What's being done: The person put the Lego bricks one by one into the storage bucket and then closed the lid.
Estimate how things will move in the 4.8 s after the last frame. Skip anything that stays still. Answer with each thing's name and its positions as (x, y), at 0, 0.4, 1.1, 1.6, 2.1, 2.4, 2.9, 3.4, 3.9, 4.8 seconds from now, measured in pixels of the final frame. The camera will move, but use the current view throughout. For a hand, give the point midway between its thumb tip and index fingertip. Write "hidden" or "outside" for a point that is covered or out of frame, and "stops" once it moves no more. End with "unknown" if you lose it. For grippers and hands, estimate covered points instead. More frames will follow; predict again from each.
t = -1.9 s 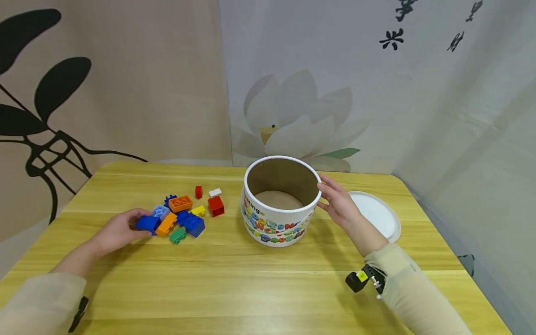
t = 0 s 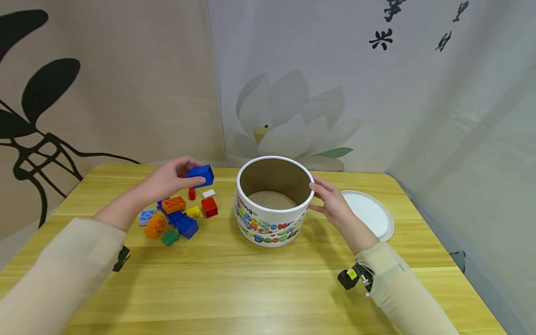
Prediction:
large dark blue brick: (201, 175) (222, 170) (262, 174) (275, 184) (266, 207) stops
light blue brick: (147, 218) (147, 218) (147, 218) (147, 218) (147, 218) (147, 218) (147, 218) (146, 215) (143, 212) (161, 174)
left hand: (200, 174) (220, 170) (260, 173) (274, 183) (231, 164) (181, 174) (146, 199) (145, 214) (145, 213) (162, 175)

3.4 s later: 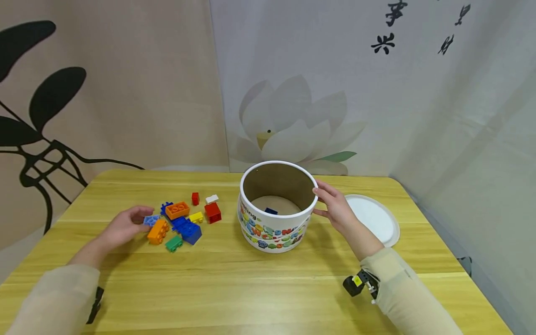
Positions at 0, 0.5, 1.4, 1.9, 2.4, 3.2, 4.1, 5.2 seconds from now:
light blue brick: (152, 221) (148, 218) (166, 179) (201, 175) (231, 173) (272, 180) (255, 204) (255, 204)
left hand: (149, 219) (149, 218) (167, 180) (199, 175) (230, 173) (270, 180) (191, 185) (156, 229)

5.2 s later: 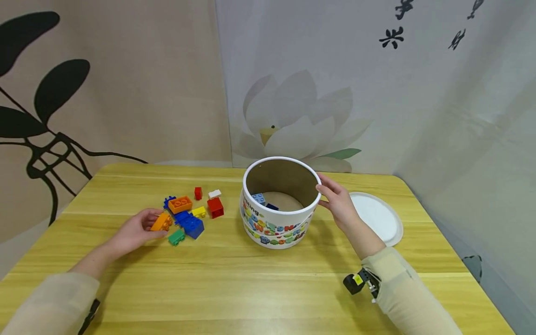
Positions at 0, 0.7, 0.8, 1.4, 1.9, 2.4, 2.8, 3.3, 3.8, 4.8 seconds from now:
orange brick with axles: (162, 222) (160, 217) (159, 215) (169, 196) (184, 183) (211, 169) (239, 165) (267, 171) (281, 184) (281, 205)
left hand: (162, 222) (157, 216) (157, 214) (166, 197) (181, 184) (207, 170) (235, 166) (262, 172) (274, 182) (200, 172)

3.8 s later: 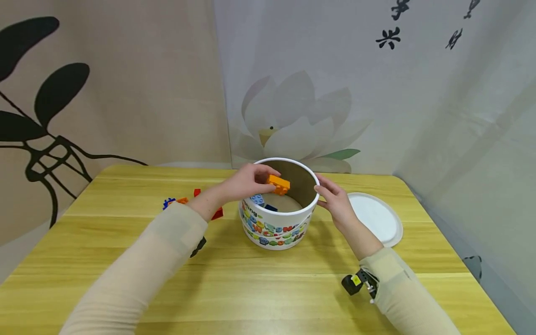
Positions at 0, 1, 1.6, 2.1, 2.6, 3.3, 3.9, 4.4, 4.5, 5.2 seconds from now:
orange brick with axles: (279, 184) (279, 206) stops
orange rectangular brick: (183, 200) (183, 200) (183, 200) (178, 204) (177, 202) (179, 188) (193, 170) (217, 163) (222, 162) (272, 166)
left hand: (272, 183) (199, 174) (173, 193) (175, 204) (173, 203) (176, 188) (189, 170) (212, 164) (218, 163) (266, 166)

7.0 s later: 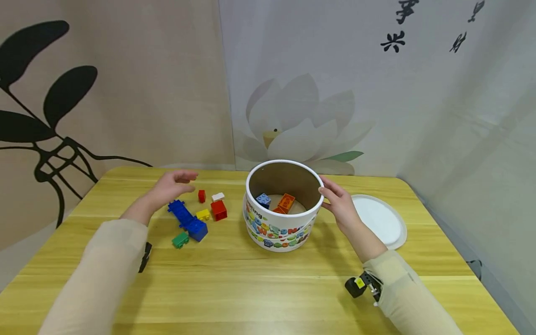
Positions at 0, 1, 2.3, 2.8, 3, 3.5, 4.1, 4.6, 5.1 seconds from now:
long flat blue piece: (180, 213) (178, 216) (173, 198) (193, 183) (206, 178) (249, 168) (283, 174) hidden hidden
left hand: (193, 180) (176, 217) (168, 199) (185, 183) (197, 177) (236, 170) (271, 176) (266, 175) (212, 192)

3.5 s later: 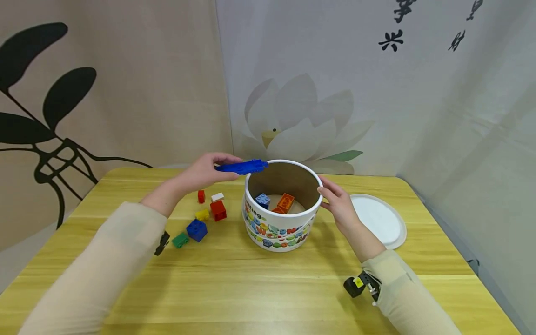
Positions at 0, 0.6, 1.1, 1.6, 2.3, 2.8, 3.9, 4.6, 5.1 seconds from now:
long flat blue piece: (243, 167) (279, 174) hidden hidden hidden hidden hidden hidden hidden
blue square brick: (197, 231) (197, 231) (197, 231) (197, 231) (198, 228) (197, 226) (221, 181) (270, 176) hidden
left hand: (235, 170) (270, 176) (265, 175) (211, 192) (196, 225) (196, 225) (220, 179) (269, 175) (255, 173)

